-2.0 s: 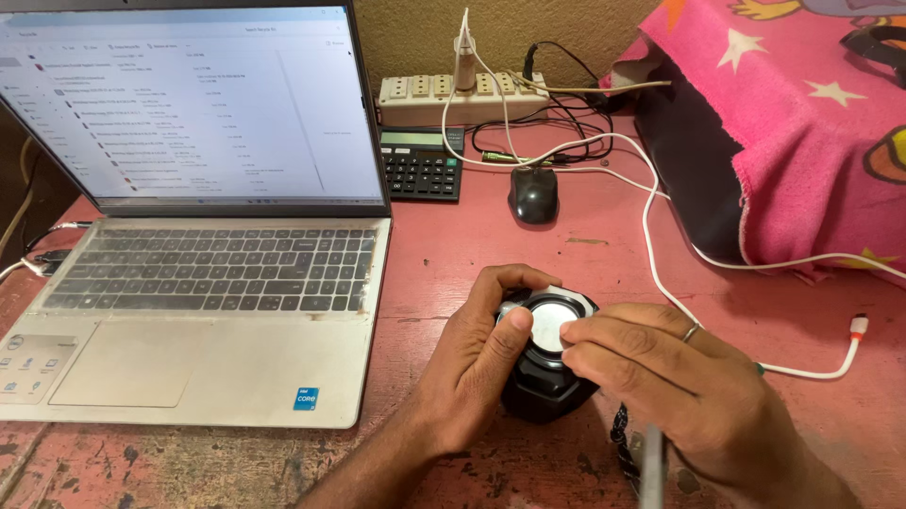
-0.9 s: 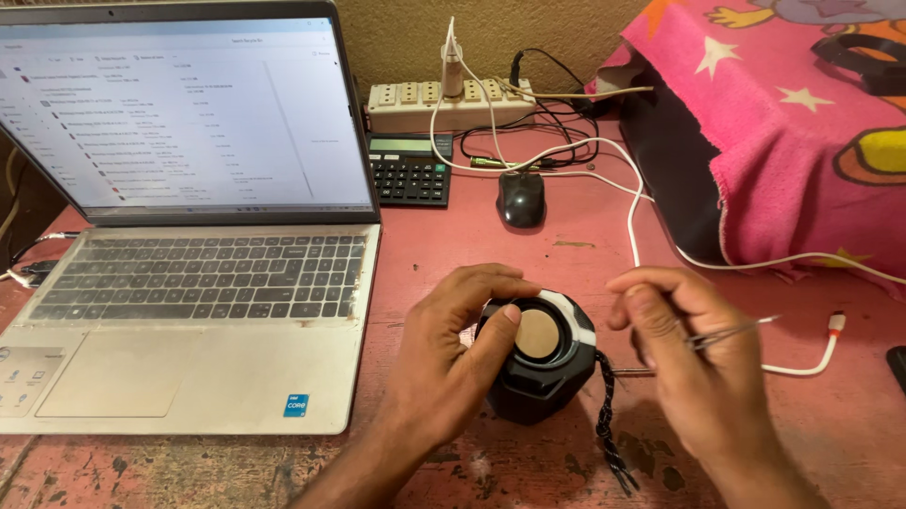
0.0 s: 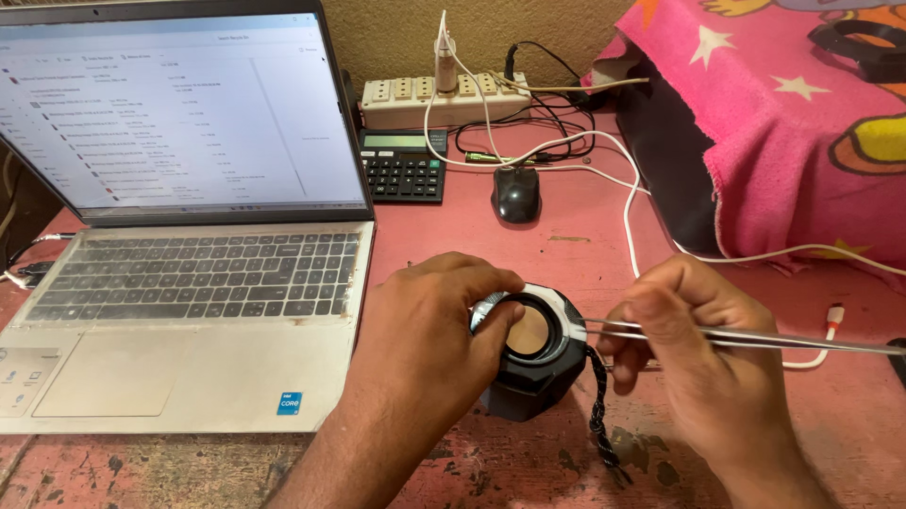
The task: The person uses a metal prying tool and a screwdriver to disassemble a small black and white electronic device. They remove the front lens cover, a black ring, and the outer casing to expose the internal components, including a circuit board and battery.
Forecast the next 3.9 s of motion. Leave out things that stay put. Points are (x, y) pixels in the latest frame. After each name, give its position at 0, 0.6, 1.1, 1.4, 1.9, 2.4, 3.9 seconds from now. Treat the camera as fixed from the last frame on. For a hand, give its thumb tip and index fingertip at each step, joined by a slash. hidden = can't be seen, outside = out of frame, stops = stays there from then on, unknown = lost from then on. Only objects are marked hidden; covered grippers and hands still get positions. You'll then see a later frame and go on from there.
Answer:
round silver disc with black ring: (525, 328) (526, 329) (525, 332) (522, 329) (530, 337) (438, 327) (438, 316)
metal tweezers: (743, 338) (683, 286) (686, 308) (672, 293) (654, 275) (695, 309) (634, 329)
left hand: (514, 308)/(511, 289) (520, 317)/(515, 291) (517, 310)/(510, 296) (510, 339)/(515, 308) (523, 322)/(523, 286) (446, 291)/(443, 294) (565, 423)/(536, 277)
right hand: (647, 293)/(628, 327) (608, 247)/(596, 304) (597, 272)/(592, 295) (588, 259)/(595, 299) (586, 248)/(604, 294) (618, 287)/(607, 286) (562, 387)/(571, 280)

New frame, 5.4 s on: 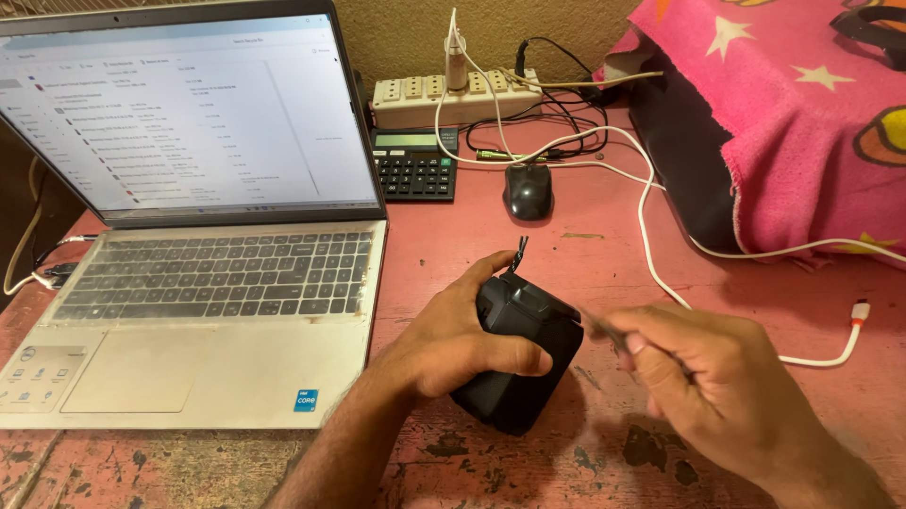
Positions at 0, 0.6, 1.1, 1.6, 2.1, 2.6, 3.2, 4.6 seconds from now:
black and white portable speaker: (520, 353) (519, 362) (530, 373) (523, 368) (513, 371) (512, 371) (515, 383) (510, 383)
metal tweezers: (623, 341) (627, 345) (650, 366) (625, 365) (618, 365) (610, 365) stops
left hand: (530, 370)/(505, 256) (536, 382)/(513, 264) (544, 412)/(530, 254) (549, 396)/(526, 302) (532, 401)/(530, 307) (531, 402)/(530, 291) (525, 418)/(538, 291) (535, 412)/(530, 316)
right hand: (633, 342)/(600, 311) (619, 362)/(601, 317) (650, 385)/(608, 353) (602, 367)/(581, 347) (573, 366)/(578, 367) (571, 363)/(576, 368) (577, 380)/(593, 376) (563, 368)/(594, 375)

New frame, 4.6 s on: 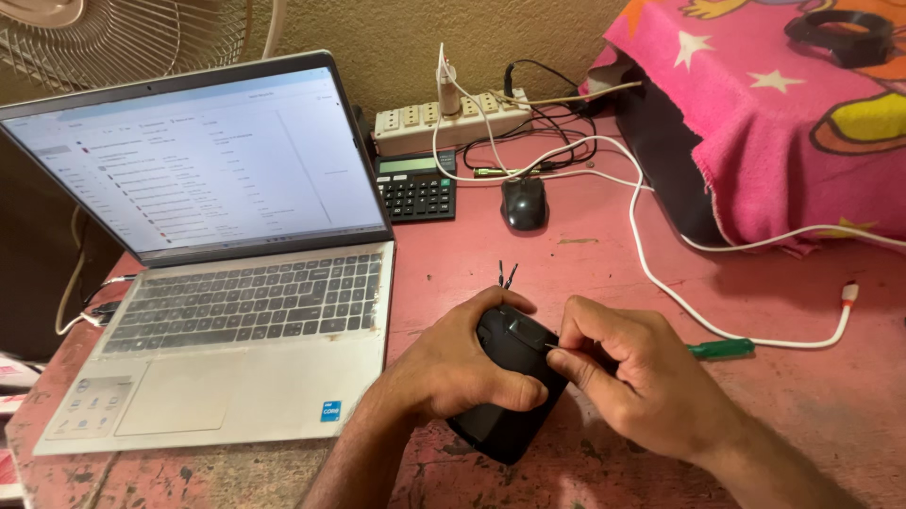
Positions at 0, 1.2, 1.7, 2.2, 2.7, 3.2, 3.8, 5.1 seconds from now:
black and white portable speaker: (510, 379) (519, 370) (551, 379) (555, 379) (548, 374) (545, 365) (525, 330) (506, 327)
metal tweezers: (595, 355) (595, 346) (650, 380) (658, 356) (615, 329) (619, 335) (599, 329) (622, 311)
left hand: (530, 402)/(526, 317) (552, 386)/(526, 315) (574, 393)/(529, 301) (578, 402)/(533, 300) (577, 391)/(520, 294) (569, 381)/(518, 295) (581, 341)/(489, 274) (551, 333)/(484, 285)
right hand: (554, 361)/(582, 365) (564, 356)/(550, 361) (635, 382)/(612, 351) (631, 364)/(609, 346) (610, 344)/(608, 349) (596, 338)/(605, 307) (603, 349)/(597, 333) (737, 353)/(703, 309)

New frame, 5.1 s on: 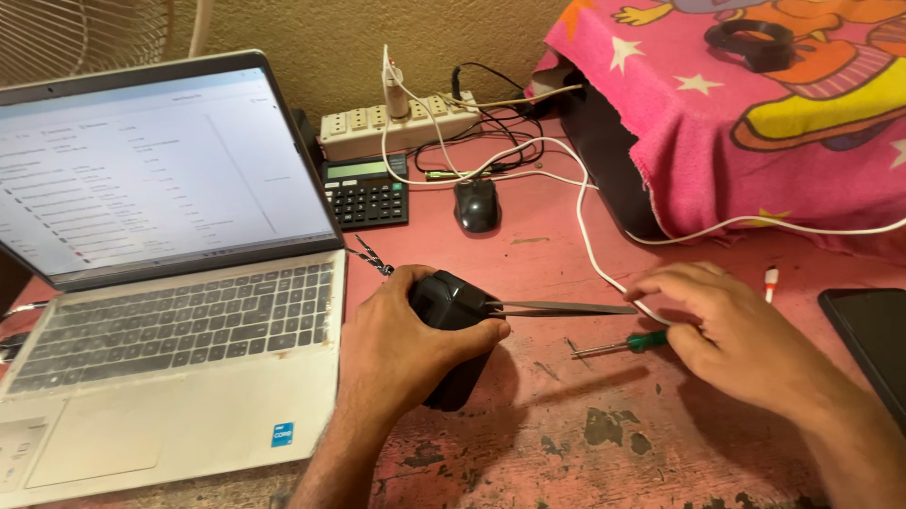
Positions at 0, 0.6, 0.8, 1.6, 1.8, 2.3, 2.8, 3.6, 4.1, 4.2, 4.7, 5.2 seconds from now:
black and white portable speaker: (456, 331) (446, 323) (445, 324) (448, 314) (452, 315) (470, 304) (470, 304) (470, 304) (470, 304) (470, 304) (470, 304) (479, 321)
metal tweezers: (563, 308) (542, 287) (542, 287) (560, 281) stops
green-handled screwdriver: (637, 342) (588, 341) (559, 342) (580, 344) (571, 353) (561, 354) (614, 379) (579, 355) (568, 349) (571, 355) (577, 335) (601, 275)
left hand: (500, 333)/(433, 289) (482, 327)/(427, 282) (483, 325)/(425, 281) (470, 309)/(386, 260) (477, 318)/(379, 250) (469, 308)/(390, 265) (611, 380)/(603, 371) (567, 373)/(566, 342) (537, 362)/(521, 349) (546, 372)/(526, 357) (570, 353)/(538, 350) (508, 291)/(470, 244)
right hand: (671, 338)/(640, 300) (596, 362)/(569, 315) (570, 353)/(550, 316) (582, 314)/(568, 323) (570, 316)/(556, 327) (558, 325)/(542, 329) (710, 237)/(684, 259) (603, 377)/(593, 364) (604, 356)/(600, 342) (593, 355)/(597, 343) (606, 338)/(588, 320) (551, 285)/(550, 273)

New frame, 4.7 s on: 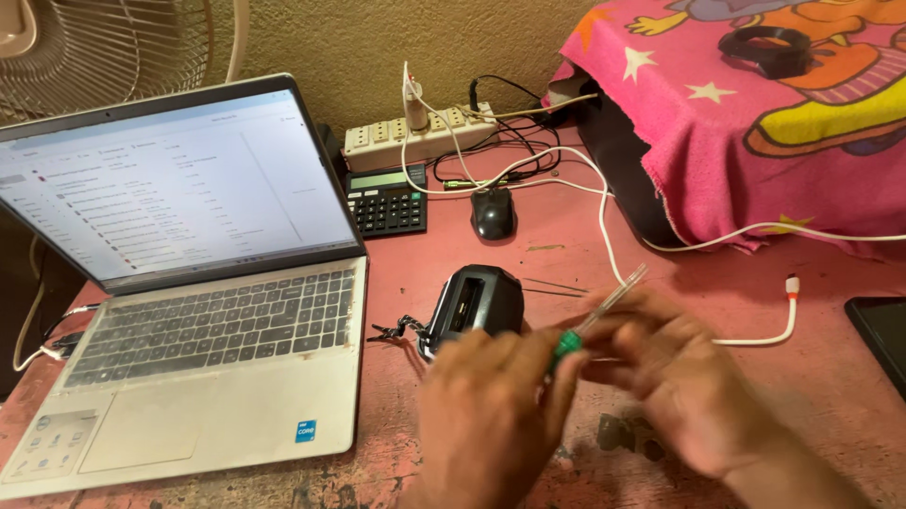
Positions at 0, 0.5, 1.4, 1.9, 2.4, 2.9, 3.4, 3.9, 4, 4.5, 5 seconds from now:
black and white portable speaker: (476, 307) (487, 328) (450, 341) (446, 345) (456, 335) (459, 334) (478, 337) (474, 351) (478, 352) (469, 346) (470, 354)
metal tweezers: (556, 287) (569, 291) (501, 290) (450, 288) (501, 273) (484, 280) (511, 290) (519, 301) (521, 304) (526, 312) (523, 299)
green-handled screwdriver: (571, 341) (595, 286) (537, 287) (488, 313) (557, 259) (561, 253) (577, 272) (574, 281) (571, 284) (567, 308) (610, 308)
left hand: (578, 361)/(547, 357) (520, 300)/(485, 253) (478, 388)/(453, 287) (469, 339)/(466, 294) (486, 323)/(487, 294) (502, 316)/(501, 293) (512, 338)/(509, 292) (516, 400)/(522, 322) (517, 396)/(519, 326) (491, 384)/(492, 309) (476, 391)/(505, 316)
right hand: (618, 347)/(600, 329) (564, 294)/(564, 282) (498, 307)/(492, 287) (499, 297)/(483, 288) (515, 299)/(512, 275) (521, 301)/(537, 290) (536, 311)/(538, 303) (537, 325)/(539, 314) (536, 326)/(538, 315) (536, 343)/(536, 325) (570, 342)/(532, 320)

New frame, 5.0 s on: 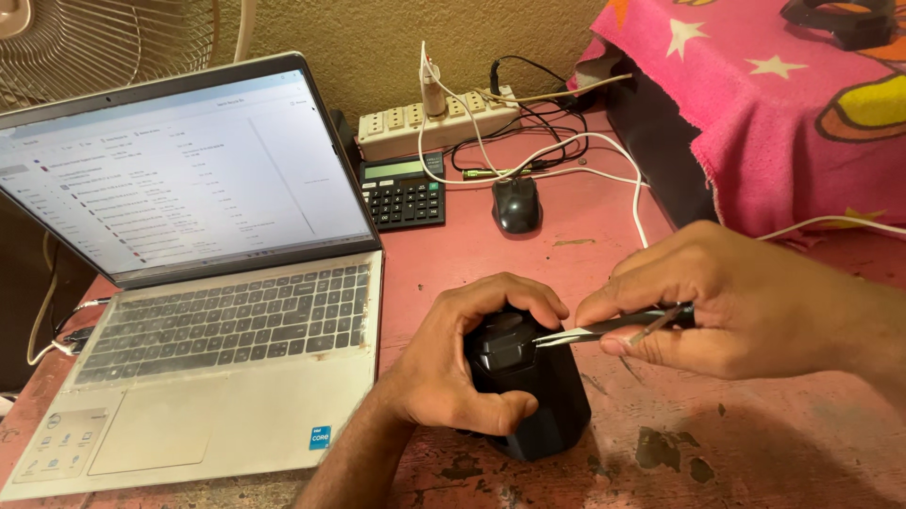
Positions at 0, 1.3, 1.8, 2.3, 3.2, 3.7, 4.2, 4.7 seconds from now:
black and white portable speaker: (527, 382) (564, 405) (569, 427) (567, 427) (568, 419) (565, 417) (568, 419) (564, 406)
metal tweezers: (612, 327) (647, 356) (670, 361) (663, 342) (657, 331) (653, 329) (659, 330) (625, 343)
green-handled screwdriver: (671, 317) (711, 352) (713, 341) (778, 303) (690, 414) (685, 407) (683, 405) (596, 379)
left hand: (516, 408)/(546, 323) (592, 434)/(605, 353) (593, 475)/(623, 388) (597, 450)/(623, 372) (593, 431)/(613, 360) (592, 431)/(612, 361) (595, 431)/(615, 359) (583, 403)/(591, 339)
right hand: (622, 355)/(578, 328) (637, 381)/(636, 363) (646, 402)/(653, 364) (778, 329)/(754, 293) (781, 484)/(698, 409) (769, 466)/(687, 400) (742, 461)/(682, 397) (665, 442)/(619, 378)

